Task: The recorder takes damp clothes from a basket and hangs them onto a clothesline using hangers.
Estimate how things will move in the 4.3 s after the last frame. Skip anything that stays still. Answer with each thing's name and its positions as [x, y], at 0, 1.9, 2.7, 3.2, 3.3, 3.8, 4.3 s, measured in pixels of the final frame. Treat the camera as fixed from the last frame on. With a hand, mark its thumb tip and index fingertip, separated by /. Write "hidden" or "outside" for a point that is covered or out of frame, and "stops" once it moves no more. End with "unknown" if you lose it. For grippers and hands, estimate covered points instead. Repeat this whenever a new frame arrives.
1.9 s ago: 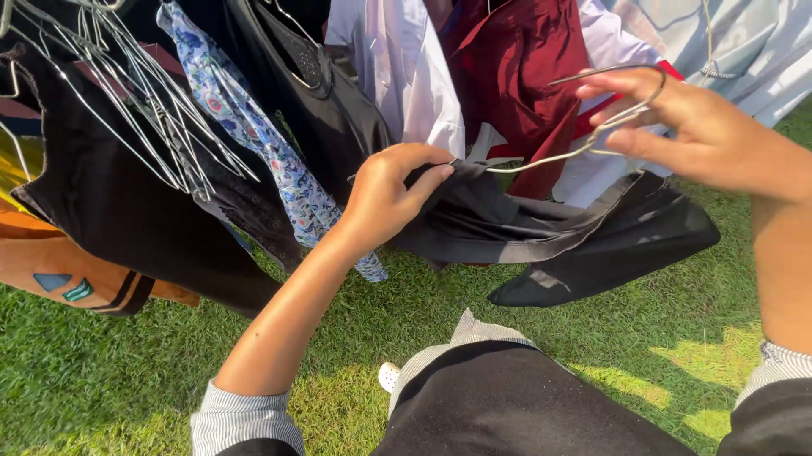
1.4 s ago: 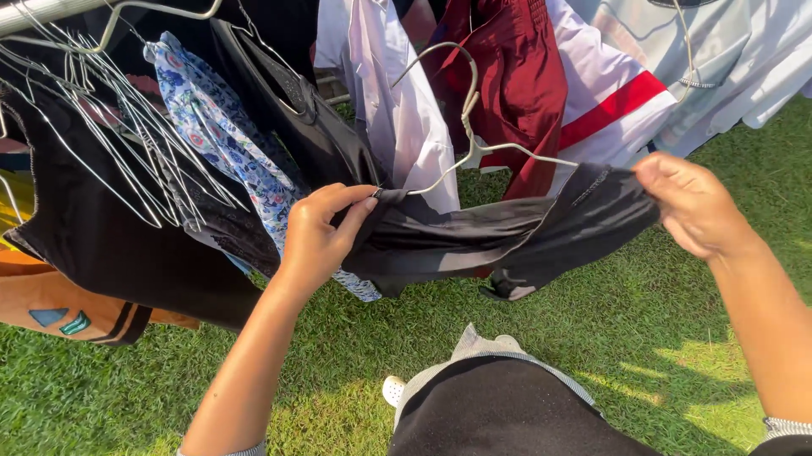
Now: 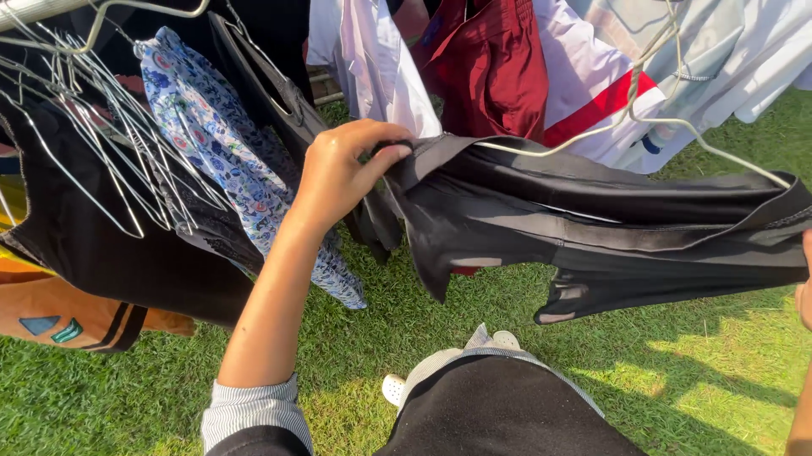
black shorts: [571, 241] [647, 142] [549, 102] [547, 98] [556, 73] stops
cream wire hanger: [631, 120] [790, 14] hidden hidden hidden hidden hidden
left hand: [407, 152]/[413, 135] [518, 66]/[547, 24] [496, 261]/[508, 243] [548, 287]/[558, 275] [573, 285]/[585, 274] [667, 249]/[664, 241] [719, 251]/[705, 253]
right hand: [798, 255]/[807, 229] outside [603, 85]/[601, 67] [618, 122]/[628, 93] [632, 127]/[644, 96] [719, 162]/[693, 156] [766, 198]/[737, 193]

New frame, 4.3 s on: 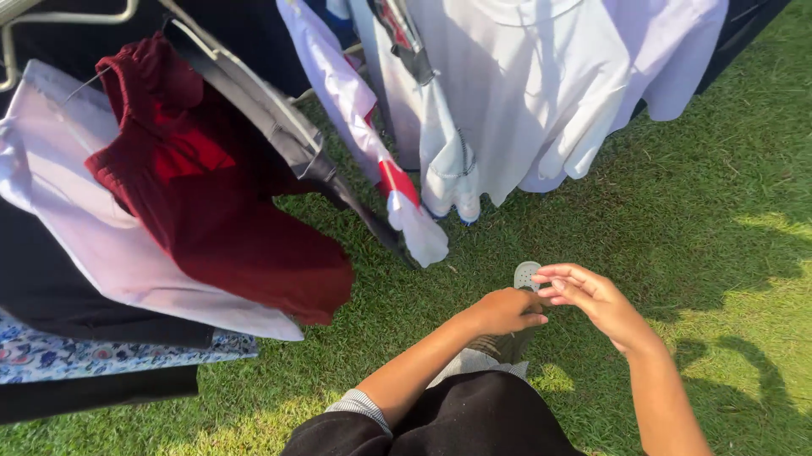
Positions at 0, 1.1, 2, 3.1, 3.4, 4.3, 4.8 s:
black shorts: [292, 146] [292, 146] [324, 179] [296, 172] [270, 142] hidden hidden
cream wire hanger: hidden hidden [253, 63] [231, 64] [218, 61] hidden hidden
left hand: [541, 322]/[538, 316] [263, 190]/[261, 164] [245, 90]/[230, 82] [308, 195]/[293, 176] [390, 322]/[388, 298] [801, 119]/[807, 116] outside
right hand: [555, 285]/[538, 271] [337, 232]/[344, 185] [356, 216]/[365, 200] [350, 235]/[363, 200] [420, 264]/[415, 249] outside outside

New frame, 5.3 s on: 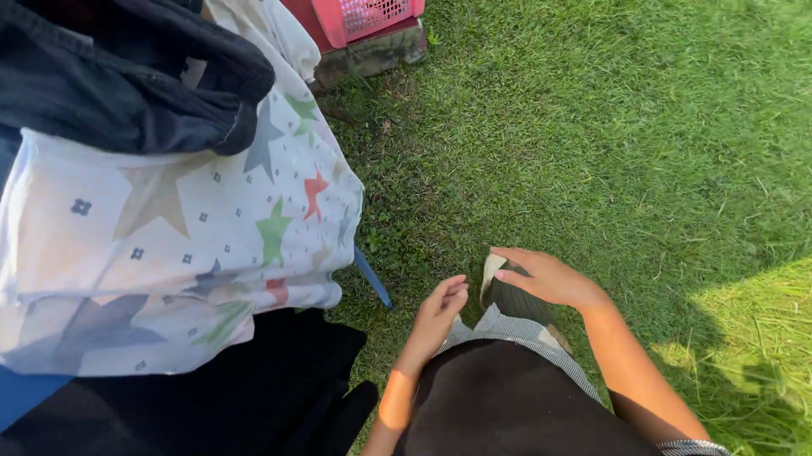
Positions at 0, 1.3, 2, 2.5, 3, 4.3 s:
left hand: [465, 293]/[465, 278] outside [337, 8]/outside outside [344, 12]/[329, 17] outside
right hand: [498, 272]/[495, 251] outside outside outside outside outside

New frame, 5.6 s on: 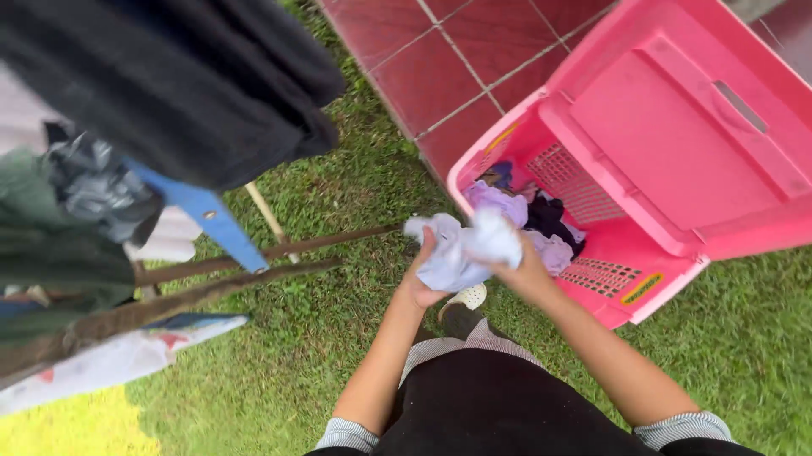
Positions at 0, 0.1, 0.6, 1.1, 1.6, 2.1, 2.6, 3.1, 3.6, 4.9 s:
white tank top: [459, 251] [445, 255] [327, 394] outside outside outside outside outside outside outside
left hand: [422, 223]/[463, 235] [446, 256]/[460, 254] [326, 411]/[343, 368] outside outside outside outside outside outside outside
right hand: [472, 264]/[487, 222] [447, 227]/[463, 199] [303, 358]/[297, 351] outside outside outside outside outside outside outside

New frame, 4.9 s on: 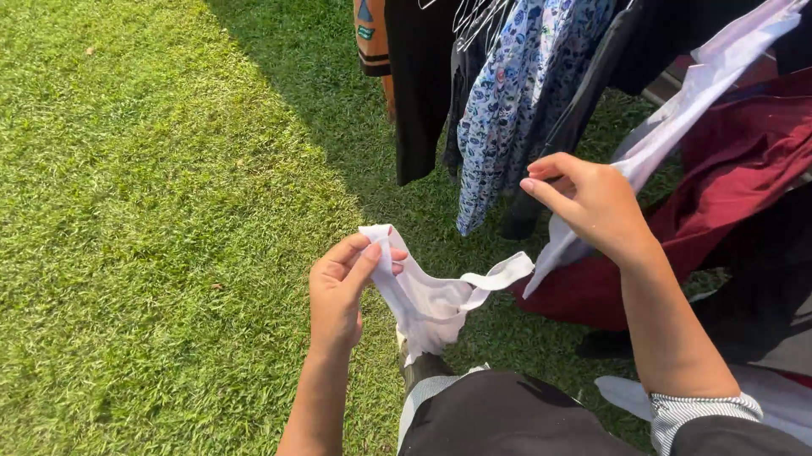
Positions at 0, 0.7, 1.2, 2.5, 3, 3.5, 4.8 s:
white tank top: [425, 304] [316, 156] [298, 128] [360, 138] [407, 188] [400, 192] [481, 240]
silver wire hanger: hidden outside hidden [461, 76] [455, 66] [379, 133] [584, 183]
left hand: [376, 250]/[384, 237] [312, 156]/[328, 143] [298, 91]/[315, 81] [380, 62]/[379, 52] [334, 44]/[342, 35] [296, 118]/[306, 114] [476, 110]/[480, 109]
right hand: [531, 185]/[537, 170] outside unknown

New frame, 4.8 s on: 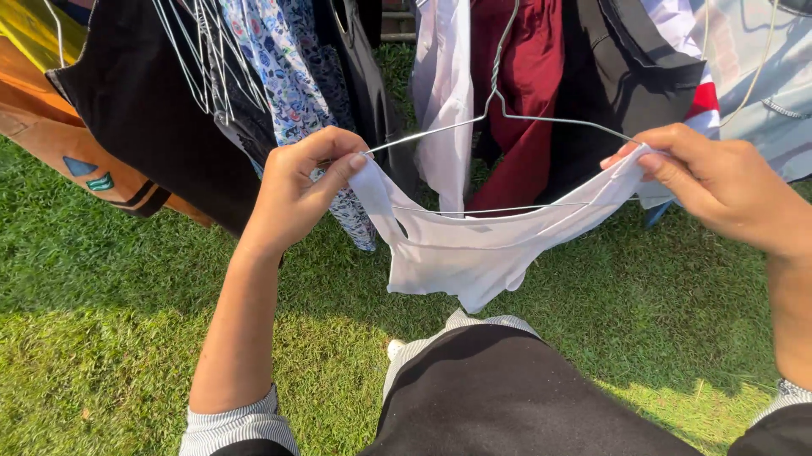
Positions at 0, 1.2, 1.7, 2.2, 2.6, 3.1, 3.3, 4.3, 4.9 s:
white tank top: [469, 253] [455, 189] [429, 177] [467, 233] [437, 184] [425, 185] [411, 178] [406, 95] [401, 96]
silver wire hanger: [497, 139] outside [509, 1] [560, 52] outside outside outside outside [391, 6]
left hand: [360, 162]/[362, 158] [375, 75]/[338, 30] [386, 90]/[368, 53] [379, 94]/[372, 58] [314, 44]/[305, 22] [397, 44]/[461, 60] [361, 45]/[386, 39] [412, 126]/[401, 111] [418, 142]/[396, 117]
right hand: [652, 166]/[633, 153] [592, 36]/[593, 28] [673, 139]/[650, 155] [724, 258]/[702, 246] [567, 125]/[575, 114] [589, 130]/[598, 121] [540, 73]/[545, 62] [427, 57]/[436, 43] [420, 68]/[449, 52]

